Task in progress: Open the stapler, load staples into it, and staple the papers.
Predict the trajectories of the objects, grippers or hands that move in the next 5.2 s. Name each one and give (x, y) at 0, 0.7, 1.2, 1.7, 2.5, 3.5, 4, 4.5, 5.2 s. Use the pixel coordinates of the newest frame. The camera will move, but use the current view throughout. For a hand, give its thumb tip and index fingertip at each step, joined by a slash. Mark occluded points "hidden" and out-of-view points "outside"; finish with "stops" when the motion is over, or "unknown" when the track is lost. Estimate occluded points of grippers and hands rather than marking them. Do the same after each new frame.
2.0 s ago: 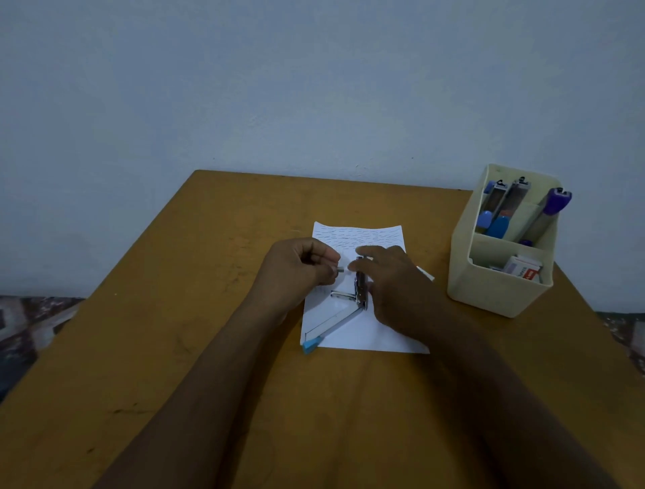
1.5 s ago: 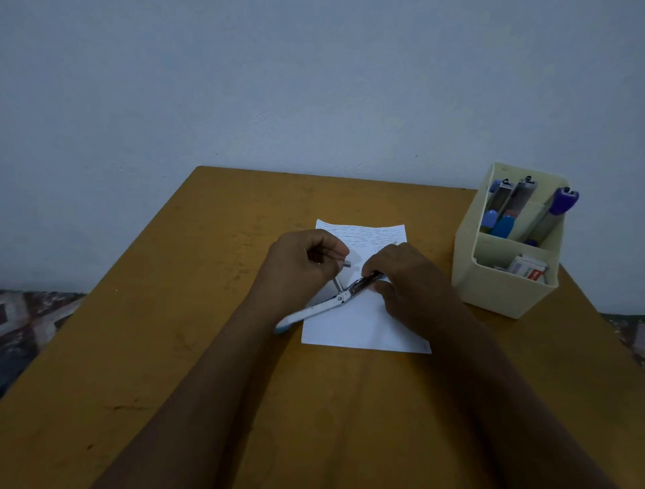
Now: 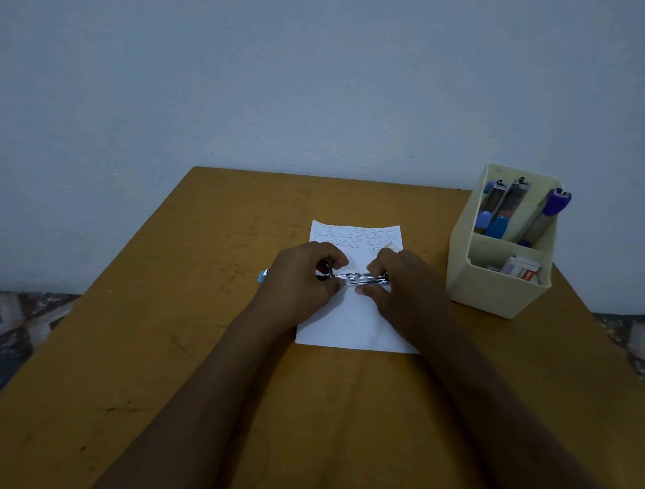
light blue and white stapler: (341, 278) (337, 273) (336, 272) (334, 275) (338, 282) (352, 286) (350, 286) (341, 280) (346, 270)
left hand: (336, 280)/(344, 263) (328, 258)/(343, 248) (330, 255)/(342, 236) (321, 254)/(329, 233) (329, 265)/(339, 242) (342, 283)/(358, 280) (339, 283)/(355, 278) (335, 282)/(337, 263) (343, 272)/(332, 237)
right hand: (356, 285)/(372, 275) (358, 287)/(357, 271) (355, 281)/(348, 267) (355, 290)/(354, 284) (362, 292)/(365, 287) (367, 291)/(365, 283) (367, 292)/(366, 283) (373, 287)/(372, 284) (373, 262)/(383, 247)

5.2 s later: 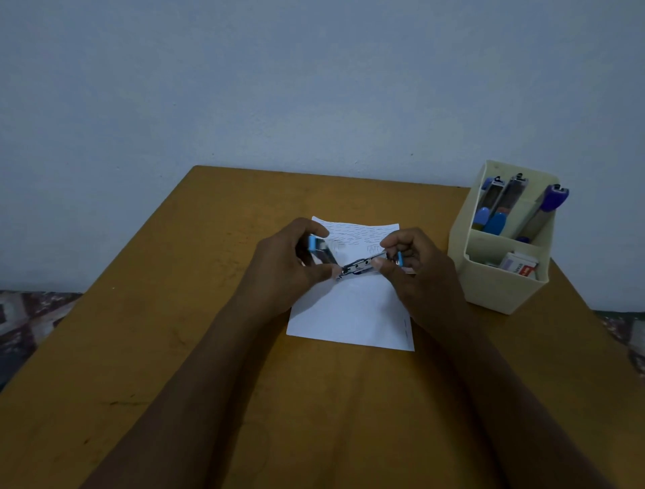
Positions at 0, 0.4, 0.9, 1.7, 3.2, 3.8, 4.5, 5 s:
light blue and white stapler: (345, 266) (347, 263) (303, 240) (295, 250) (299, 258) (299, 251) (301, 268) (305, 267)
white stapled papers: (353, 288) (353, 288) (353, 288) (355, 288) (366, 260) (366, 260) (366, 261) (365, 265)
left hand: (342, 268)/(331, 234) (361, 276)/(353, 269) (310, 254)/(294, 261) (299, 259)/(288, 267) (310, 267)/(302, 249) (313, 251)/(284, 284) (330, 281)/(325, 265) (331, 276)/(339, 262)
right hand: (372, 258)/(382, 243) (359, 257)/(374, 243) (356, 278)/(362, 261) (353, 277)/(400, 262) (404, 240)/(397, 229) stops

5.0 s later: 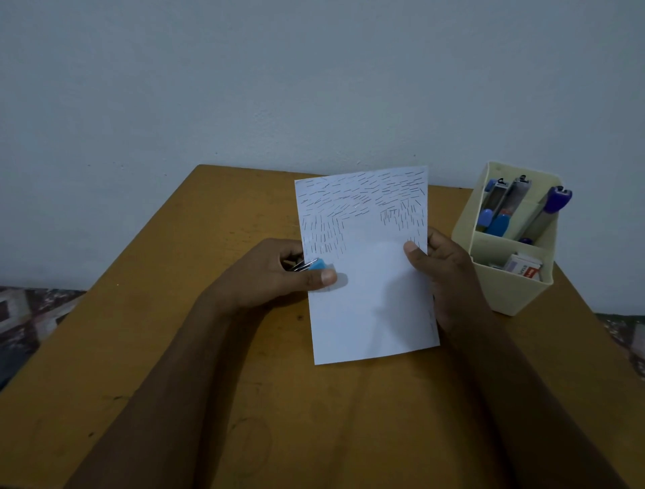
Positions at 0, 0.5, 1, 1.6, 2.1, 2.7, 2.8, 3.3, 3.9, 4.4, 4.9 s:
light blue and white stapler: (307, 265) (313, 273) (318, 275) (321, 275) (317, 283) (321, 279) (321, 280) (318, 277) (319, 278) (321, 287) (323, 280)
white stapled papers: (368, 263) (364, 270) stops
left hand: (334, 274)/(342, 261) (334, 284)/(339, 264) (347, 286)/(342, 269) (344, 285)/(338, 254) (336, 293)/(335, 273) (343, 290)/(337, 270) (343, 289)/(338, 266) (338, 287)/(334, 270) (339, 285)/(335, 256) (342, 298)/(343, 261) (345, 292)/(344, 247)
right hand: (407, 244)/(397, 225) (400, 248)/(390, 228) stops

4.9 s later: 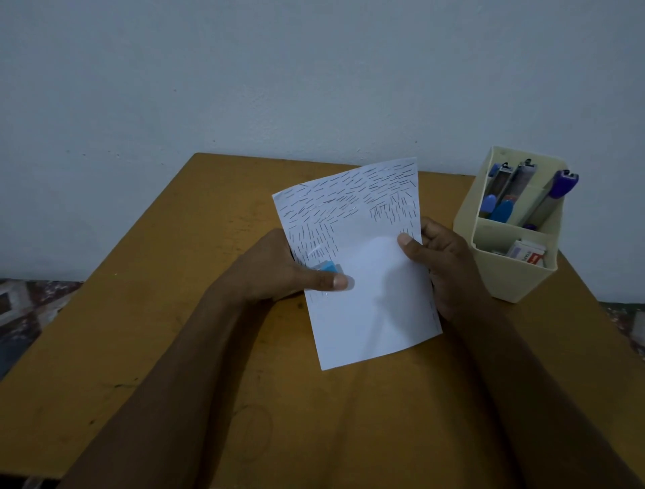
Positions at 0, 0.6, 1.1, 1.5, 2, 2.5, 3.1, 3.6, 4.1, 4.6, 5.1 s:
light blue and white stapler: (324, 267) (324, 265) (324, 265) (326, 270) (294, 271) (291, 258) (318, 258) (318, 257) (326, 261) stops
left hand: (346, 279)/(344, 234) (347, 274)/(340, 229) (347, 275)/(339, 233) (348, 282)/(343, 238) (328, 239)/(309, 277) (310, 217)/(309, 257) (328, 264)/(333, 260) (331, 262)/(330, 266) (336, 270)/(337, 256) (339, 264)/(341, 249) (338, 266)/(339, 237)
right hand: (399, 237)/(389, 217) (398, 239)/(386, 218) (396, 239)/(385, 220) (401, 237)/(390, 217) (404, 236)/(392, 219) (405, 234)/(394, 231) (402, 234)/(390, 219) (402, 236)/(390, 218) (399, 236)/(386, 219) stops

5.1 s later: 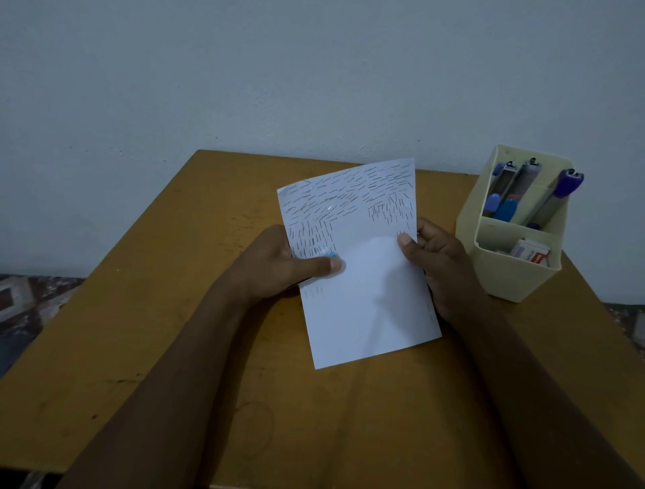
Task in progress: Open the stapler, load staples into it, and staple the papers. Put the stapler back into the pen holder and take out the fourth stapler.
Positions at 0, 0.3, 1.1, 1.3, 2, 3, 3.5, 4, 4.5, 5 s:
light blue and white stapler: (328, 255) (331, 260) (324, 257) (323, 257) (326, 262) (323, 259) (324, 262) (289, 236) (336, 232) (527, 151)
left hand: (340, 264)/(342, 235) (344, 270)/(344, 241) (334, 264)/(338, 254) (333, 266)/(338, 255) (337, 270)/(341, 260) (334, 266)/(336, 261) (334, 271)/(338, 258) (303, 247)/(294, 219) (341, 254)/(332, 229) (516, 172)/(540, 113)
right hand: (399, 236)/(386, 218) (400, 235)/(389, 217) (408, 233)/(396, 215) (407, 233)/(395, 215) (404, 234)/(392, 216) (406, 234)/(393, 217) (406, 234)/(392, 218) (402, 235)/(402, 226) (398, 238)/(405, 237) (580, 191)/(574, 187)

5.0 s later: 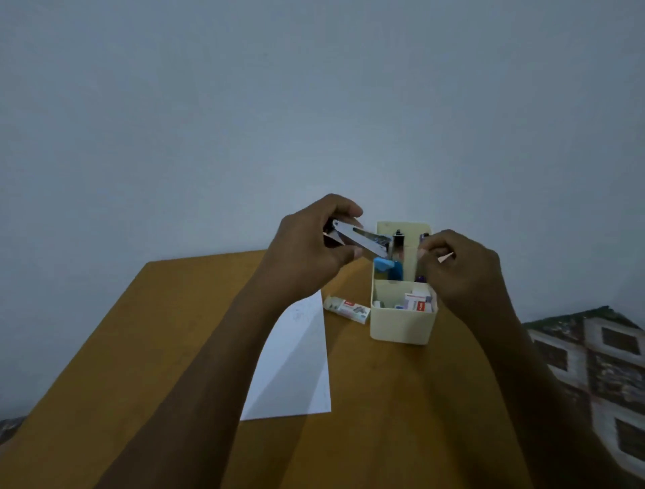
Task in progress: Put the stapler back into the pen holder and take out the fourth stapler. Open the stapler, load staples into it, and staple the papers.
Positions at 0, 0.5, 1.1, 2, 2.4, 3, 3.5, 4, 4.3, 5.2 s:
light blue and white stapler: (361, 240) (415, 257) (412, 255) stops
purple and white stapler: (422, 247) (422, 247) (426, 256) (313, 249) (277, 305) (278, 316) stops
left hand: (363, 253)/(362, 215) (414, 242)/(425, 210) (427, 243)/(429, 226) (284, 243)/(291, 251) (249, 302)/(263, 311) (279, 318)/(281, 319) (271, 317)/(275, 324) (282, 319)/(285, 329) stops
right hand: (424, 252)/(421, 249) (431, 250)/(438, 236) (428, 254)/(438, 240) (312, 256)/(319, 241) (289, 301)/(284, 294) (287, 316)/(282, 312) (284, 313)/(280, 313) (292, 314)/(284, 315) (290, 311)/(284, 311) (291, 306)/(281, 307)

